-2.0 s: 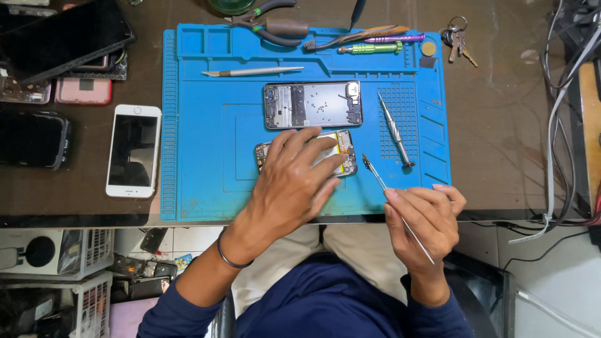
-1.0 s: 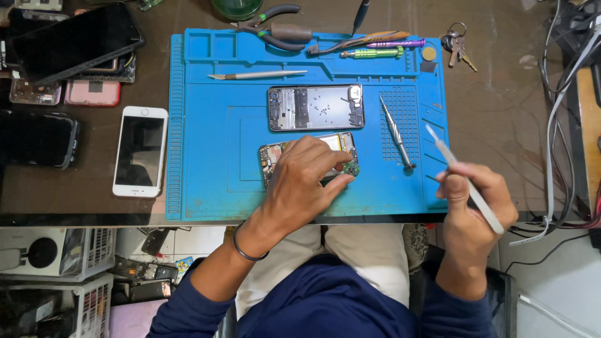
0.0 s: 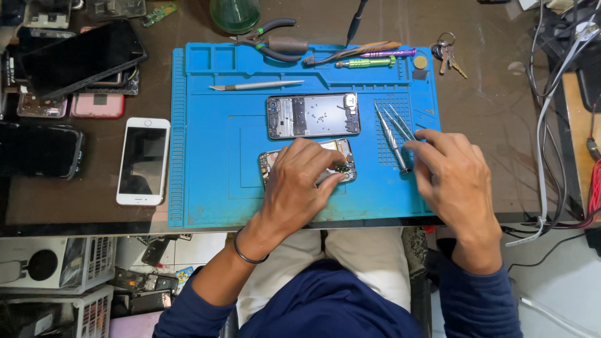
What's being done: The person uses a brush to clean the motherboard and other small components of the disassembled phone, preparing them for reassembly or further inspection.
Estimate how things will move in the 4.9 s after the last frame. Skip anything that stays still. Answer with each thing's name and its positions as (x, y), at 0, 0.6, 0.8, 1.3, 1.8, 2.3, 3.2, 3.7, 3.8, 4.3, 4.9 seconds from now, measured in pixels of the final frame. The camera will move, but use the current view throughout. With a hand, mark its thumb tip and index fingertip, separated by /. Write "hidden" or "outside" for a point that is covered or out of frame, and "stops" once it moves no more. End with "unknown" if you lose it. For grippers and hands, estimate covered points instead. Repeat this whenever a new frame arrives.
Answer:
brown and orange toothbrush: (353, 52) (352, 52) (355, 50) (455, 122) (405, 184) (395, 190) (424, 184) (396, 191) (407, 188) (394, 198) (402, 194)
small green circuit board: (344, 167) (337, 159) (334, 154) (343, 159) (351, 173) (350, 177) (350, 179) (352, 186) (354, 184) (356, 185) (350, 182)
left hand: (344, 182)/(342, 171) (345, 172)/(341, 154) (344, 168)/(332, 153) (346, 173)/(344, 155) (358, 190)/(355, 168) (350, 190)/(354, 172) (355, 195)/(355, 177) (357, 200)/(360, 179) (357, 200)/(358, 179) (357, 203)/(360, 183) (354, 198)/(358, 182)
right hand: (422, 165)/(408, 152) (375, 54)/(371, 46) (380, 56)/(375, 50) (458, 150)/(454, 128) (418, 196)/(412, 181) (409, 199)/(402, 184) (438, 192)/(430, 179) (411, 197)/(403, 184) (426, 196)/(415, 182) (409, 201)/(401, 191) (422, 199)/(410, 186)

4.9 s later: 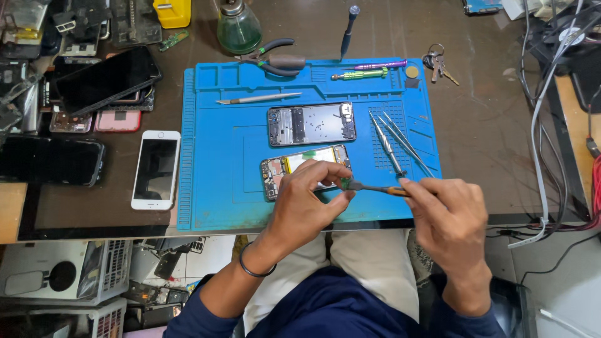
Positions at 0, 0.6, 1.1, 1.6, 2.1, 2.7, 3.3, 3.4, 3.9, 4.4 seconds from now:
brown and orange toothbrush: (392, 191) (391, 183) (375, 218) (395, 187) (380, 187) (378, 188) (383, 187) (390, 189) (387, 186) (390, 183)
small green circuit board: (346, 183) (355, 189) (359, 183) (340, 168) (346, 174) (343, 176) (348, 178) (348, 176) (343, 174) (342, 174)
left hand: (350, 198)/(352, 182) (360, 205)/(360, 185) (364, 189)/(364, 174) (339, 185)/(340, 164) (347, 191)/(342, 154) (348, 193)/(341, 152) (351, 195)/(344, 154) (351, 195)/(342, 153) (345, 193)/(334, 152) (344, 191)/(335, 152)
right hand: (416, 198)/(403, 186) (370, 197)/(367, 190) (365, 194)/(368, 195) (403, 204)/(399, 185) (388, 201)/(386, 183) (386, 202)/(384, 184) (392, 200)/(390, 183) (397, 202)/(396, 185) (395, 199)/(393, 182) (400, 196)/(398, 179)

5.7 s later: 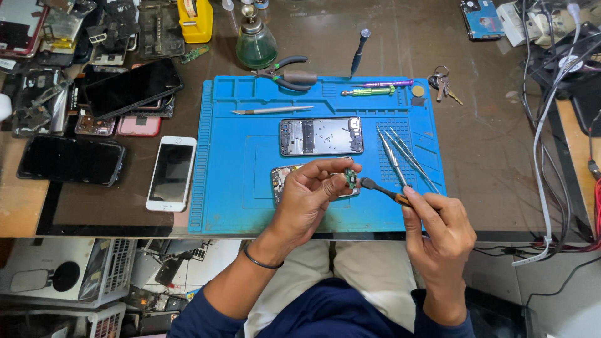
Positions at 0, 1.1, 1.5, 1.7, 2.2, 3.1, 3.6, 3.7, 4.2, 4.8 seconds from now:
brown and orange toothbrush: (400, 198) (399, 196) (407, 193) (408, 196) (390, 199) (388, 207) (404, 198) (393, 201) stops
right hand: (410, 210)/(411, 195) (414, 207)/(411, 193) (420, 206)/(420, 193) (420, 209)/(421, 195) (402, 213)/(402, 197) (401, 217)/(398, 202) (414, 214)/(415, 198) (404, 216)/(406, 200) (409, 211)/(408, 196) (405, 210)/(405, 194)

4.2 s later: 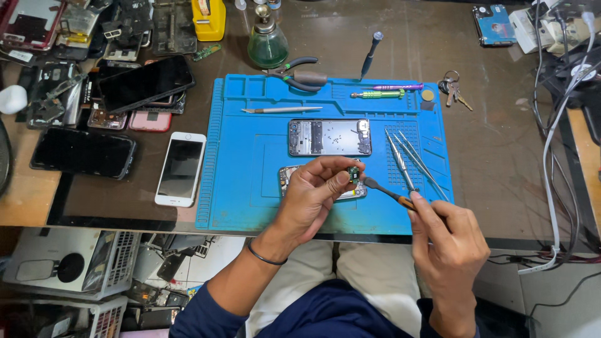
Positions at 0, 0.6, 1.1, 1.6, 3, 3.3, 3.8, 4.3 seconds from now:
brown and orange toothbrush: (404, 201) (403, 201) (403, 203) (418, 200) (409, 201) (419, 199) (416, 197) (397, 190)
small green circuit board: (354, 175) (361, 187) (361, 187) (361, 184) (354, 174) (359, 176) (359, 177) (364, 187)
left hand: (348, 183)/(353, 171) (355, 190)/(364, 175) (357, 191)/(365, 179) (353, 188)/(362, 177) (353, 187)/(347, 168) (352, 187)/(357, 172) (352, 185)/(357, 174) (359, 181)/(360, 181)
right hand: (417, 215)/(417, 200) (413, 213)/(413, 198) (416, 216)/(417, 201) (432, 212)/(433, 198) (417, 214)/(416, 203) (423, 215)/(423, 201) (408, 214)/(412, 193) (374, 191)/(373, 192)

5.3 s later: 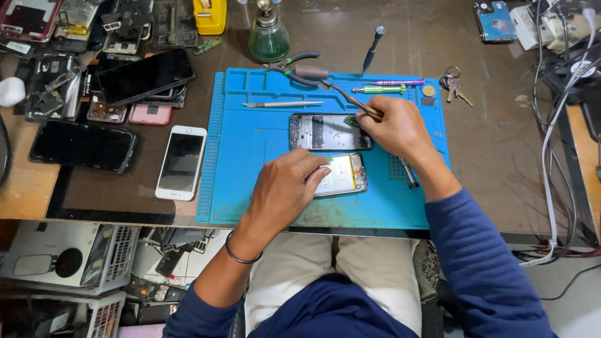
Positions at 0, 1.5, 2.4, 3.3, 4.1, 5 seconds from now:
silver metal tweezers: (425, 160) (425, 160) (425, 160) (425, 160) (425, 160) (434, 177)
brown and orange toothbrush: (363, 107) (402, 117) stops
opened phone body with battery: (321, 177) (327, 176) (365, 156) (348, 183) (329, 184) (330, 188)
left hand: (327, 175)/(331, 168) (324, 205)/(335, 155) (357, 182)/(349, 140) (359, 228)/(351, 147) (329, 215)/(344, 159) (333, 223)/(349, 174)
right hand: (366, 122)/(364, 122) (416, 156)/(414, 144) (364, 198)/(403, 156) (394, 183)/(382, 175) (421, 179)/(418, 166) (442, 188)/(440, 180)

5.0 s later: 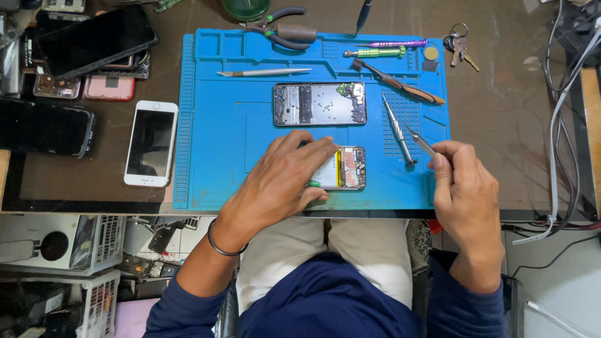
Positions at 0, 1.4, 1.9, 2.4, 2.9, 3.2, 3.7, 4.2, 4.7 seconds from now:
silver metal tweezers: (433, 154) (395, 165) (386, 159) (387, 167) (395, 171) (396, 171) (389, 175) (403, 174) (397, 176)
left hand: (323, 206)/(338, 152) (330, 196)/(342, 155) (330, 195)/(342, 154) (328, 196)/(340, 154) (334, 193)/(351, 150) (333, 194)/(349, 148) (339, 196)/(353, 150) (356, 196)/(360, 140) (352, 195)/(360, 142)
right hand: (441, 165)/(439, 156) (413, 174)/(404, 170) (416, 173)/(399, 165) (405, 180)/(399, 172) (404, 180)/(399, 175) (405, 183)/(400, 175) stops

